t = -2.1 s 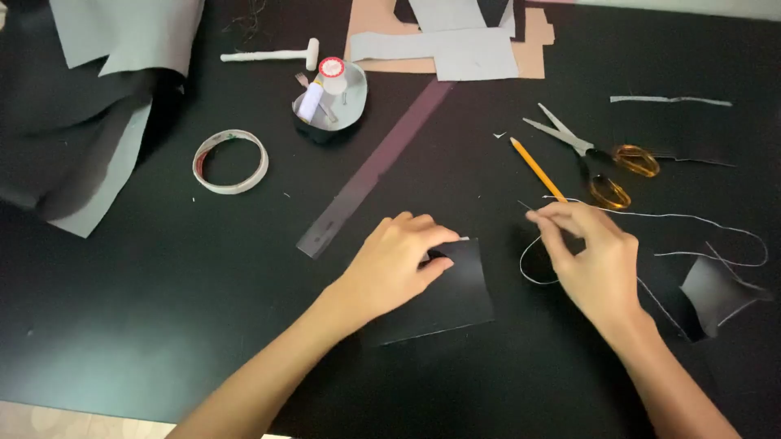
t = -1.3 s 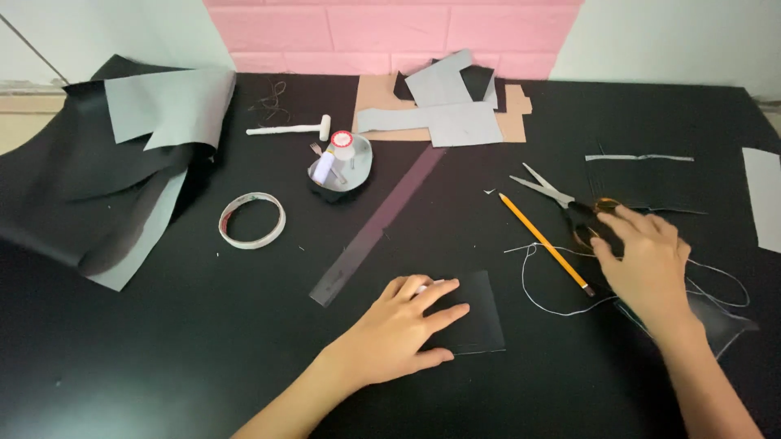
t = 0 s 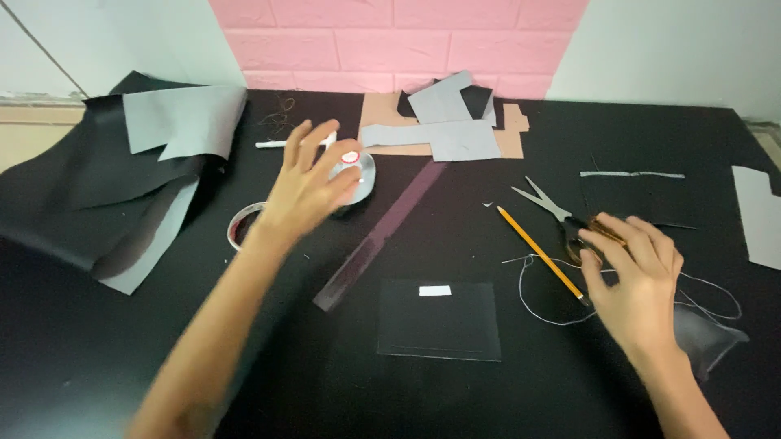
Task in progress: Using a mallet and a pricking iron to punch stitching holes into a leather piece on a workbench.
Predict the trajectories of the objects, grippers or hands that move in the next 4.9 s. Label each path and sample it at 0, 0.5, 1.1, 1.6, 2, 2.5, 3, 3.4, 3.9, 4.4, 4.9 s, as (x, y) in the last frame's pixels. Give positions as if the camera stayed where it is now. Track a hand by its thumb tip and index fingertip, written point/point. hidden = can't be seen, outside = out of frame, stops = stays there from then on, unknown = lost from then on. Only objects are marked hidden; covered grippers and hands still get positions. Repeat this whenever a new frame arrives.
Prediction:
black leather rectangle with white tape strip: (438, 320) (438, 320) (438, 320) (438, 320) (438, 320) (438, 320) (458, 325) (457, 325) (458, 326) (445, 330) (441, 326)
metal pricking iron: hidden (459, 320) (479, 257) (483, 275) (444, 316) (477, 320) (463, 333) (494, 302) (527, 277) (524, 292) (522, 290)
small white mallet: (290, 143) (290, 143) (290, 143) (287, 136) (242, 115) (616, 261) (485, 360) (532, 359) (582, 254) (524, 294) (536, 285)
left hand: (358, 168)/(349, 173) (448, 312)/(436, 310) (280, 154)/(274, 140) (265, 143)/(270, 153) (231, 163)/(248, 170) (473, 315)/(458, 272) (435, 347)/(442, 341) (419, 348)/(423, 342) (455, 369)/(475, 358) (462, 383)/(477, 359) (475, 388)/(496, 362)
right hand: (589, 254)/(586, 233) (476, 330)/(470, 317) (505, 283)/(480, 295) (509, 299)/(490, 305) (472, 319)/(462, 295) (571, 277)/(538, 278) (488, 354)/(474, 326) (516, 326)/(507, 310) (550, 281)/(539, 273) (525, 319)/(539, 324) (525, 312)/(534, 306)

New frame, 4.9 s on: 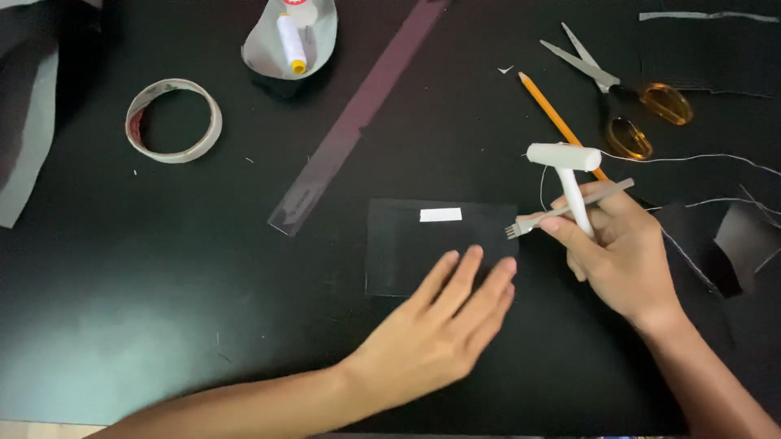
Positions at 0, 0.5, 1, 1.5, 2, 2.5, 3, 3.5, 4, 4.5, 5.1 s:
black leather rectangle with white tape strip: (439, 246) (444, 245) (444, 248) (443, 248) (443, 246) (444, 237) (445, 237) (446, 233) (445, 243) (451, 253) (435, 281)
metal pricking iron: (569, 207) (573, 201) (572, 216) (565, 217) (566, 212) (591, 202) (586, 195) (590, 193) (575, 200) (555, 215) (547, 225)
small white mallet: (571, 189) (589, 180) (588, 193) (579, 193) (584, 187) (617, 182) (608, 172) (612, 168) (595, 177) (568, 197) (561, 206)
left hand: (481, 320)/(510, 291) (488, 337)/(509, 311) (488, 336)/(509, 318) (486, 330)/(482, 329) (487, 324)/(488, 330) (483, 320)/(480, 307) (477, 312)/(490, 275) (476, 315)/(495, 276) (409, 259)/(398, 241) (441, 279)/(434, 255) (423, 251)/(424, 215)
right hand: (548, 221)/(560, 213) (553, 211)/(558, 203) (548, 231)/(559, 216) (543, 229)/(551, 215) (545, 223)/(549, 214) (569, 216)/(583, 204) (560, 207)/(575, 198) (564, 206)/(584, 195) (549, 213)/(563, 197) (533, 229)/(542, 212) (525, 242)/(534, 225)

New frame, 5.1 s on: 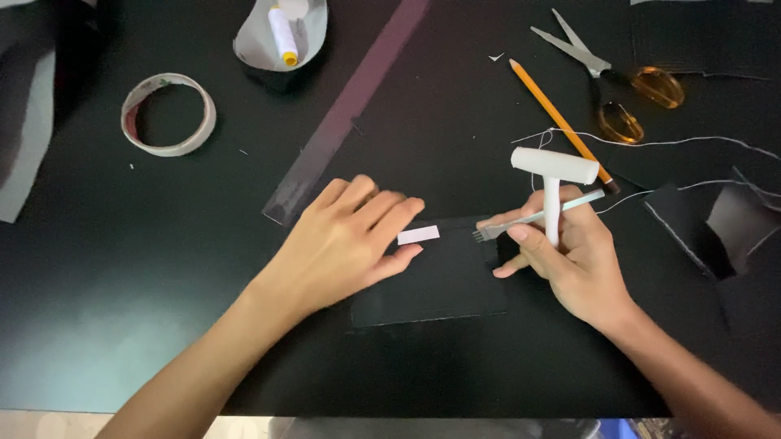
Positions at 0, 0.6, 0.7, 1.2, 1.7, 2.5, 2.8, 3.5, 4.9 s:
black leather rectangle with white tape strip: (427, 273) (426, 268) (424, 269) (425, 269) (425, 270) (447, 282) (449, 283) (445, 282) (454, 295)
metal pricking iron: (538, 215) (535, 221) (532, 223) (523, 228) (528, 230) (517, 225) (526, 218) (527, 216) (516, 231)
small white mallet: (552, 195) (547, 211) (543, 215) (527, 221) (522, 228) (488, 236) (491, 231) (497, 227) (472, 244)
left hand: (415, 244)/(415, 207) (453, 296)/(450, 262) (451, 299)/(451, 263) (452, 297)/(450, 263) (453, 299)/(451, 263) (448, 299)/(457, 257) (450, 301)/(465, 256) (450, 297)/(463, 256) (499, 245)/(497, 202)
right hand: (516, 232)/(526, 216) (515, 232)/(509, 221) (512, 235)/(506, 229) (509, 242)/(506, 231) (516, 241)/(507, 239) (503, 244)/(499, 225) (494, 247)/(497, 234) (496, 243)/(496, 222) (497, 245)/(486, 235)

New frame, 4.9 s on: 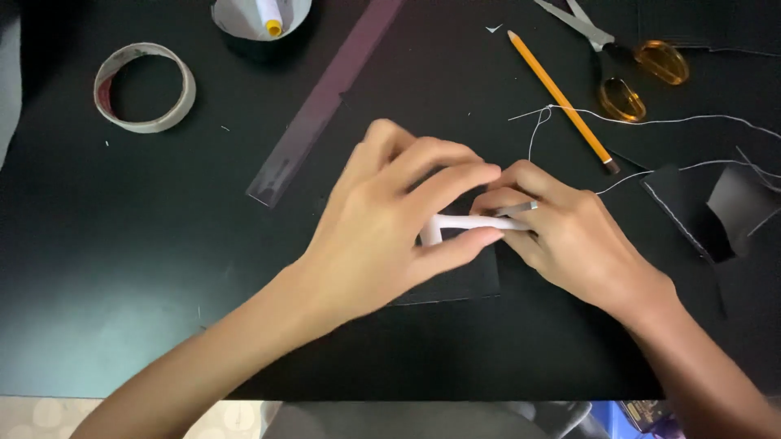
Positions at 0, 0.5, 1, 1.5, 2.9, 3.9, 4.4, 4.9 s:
black leather rectangle with white tape strip: (445, 278) (445, 278) (445, 278) (445, 278) (459, 187) stops
metal pricking iron: (512, 210) (487, 208) (479, 171) (526, 193) (521, 195) (509, 203) (507, 204) (513, 201)
small white mallet: (467, 222) (545, 230) (606, 145) (561, 144) stops
left hand: (494, 222)/(493, 176) (487, 219)/(489, 203) (460, 170)/(463, 160) (521, 222)/(523, 168) (440, 270)/(462, 249) (438, 258)/(451, 249) (433, 268)/(447, 262) (438, 265)/(447, 261)
right hand: (493, 225)/(481, 214) (544, 255)/(527, 196) (601, 172)/(602, 159) (533, 218)/(532, 200) (498, 223)/(503, 217) (485, 232)/(493, 226) (487, 233)/(494, 229) (494, 230)/(500, 222)

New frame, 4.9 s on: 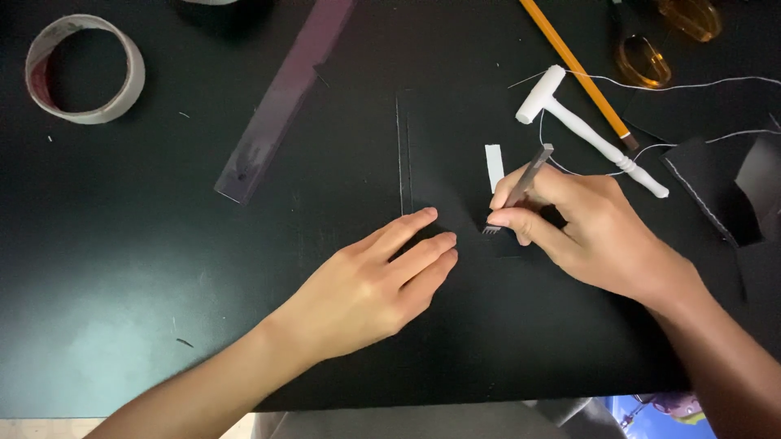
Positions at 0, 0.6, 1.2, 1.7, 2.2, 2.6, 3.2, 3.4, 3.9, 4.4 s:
metal pricking iron: (520, 189) (519, 192) (522, 191) (523, 191) (522, 193) (522, 194) (523, 197) (526, 198) (522, 218) (531, 213)
right hand: (498, 223)/(504, 213) (495, 225)/(504, 218) (498, 224)/(510, 221) (500, 222)/(510, 220) (502, 225)/(507, 217) (500, 224)/(508, 223) (502, 225)/(510, 229) (503, 225)/(508, 224) (499, 241)/(513, 234) (504, 235)/(518, 234)

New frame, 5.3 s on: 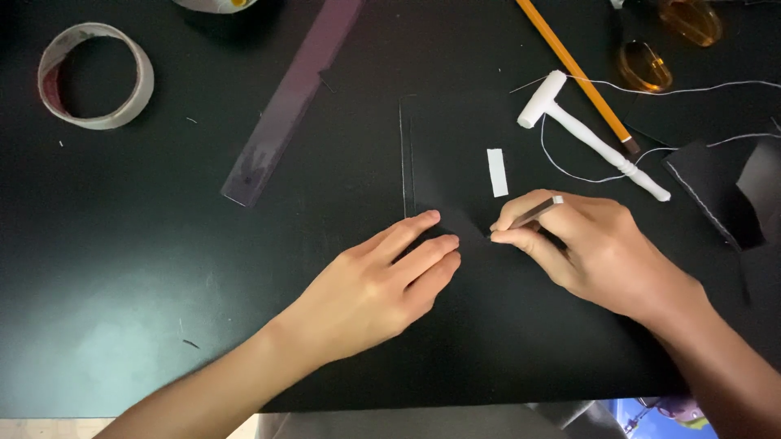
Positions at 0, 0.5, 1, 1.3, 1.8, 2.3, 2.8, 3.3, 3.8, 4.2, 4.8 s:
black leather rectangle with white tape strip: (458, 177) (479, 187) (479, 187) (479, 187) (465, 183) (466, 187) (462, 187) stops
metal pricking iron: (526, 218) (520, 220) (546, 230) (538, 234) (539, 230) (515, 240) (520, 237) (537, 227) (541, 229) (548, 227) (524, 231)
left hand: (437, 263)/(447, 260) (480, 268)/(490, 236) (547, 241)/(541, 235) (535, 250)/(533, 232) (458, 251)/(464, 247) (464, 246)/(463, 248) (465, 261)/(471, 245) (468, 268)/(475, 243) (467, 265)/(471, 245) (468, 264)/(469, 246) (488, 253)/(489, 230)
right hand: (504, 238)/(516, 236) (500, 247)/(507, 239) (562, 255)/(569, 170) (547, 240)/(550, 230) (571, 211)/(570, 218) (536, 222)/(533, 225) (512, 248)/(511, 223) (528, 231)/(527, 234) (531, 233)/(533, 236) (537, 230)/(538, 227) (514, 240)/(510, 240)

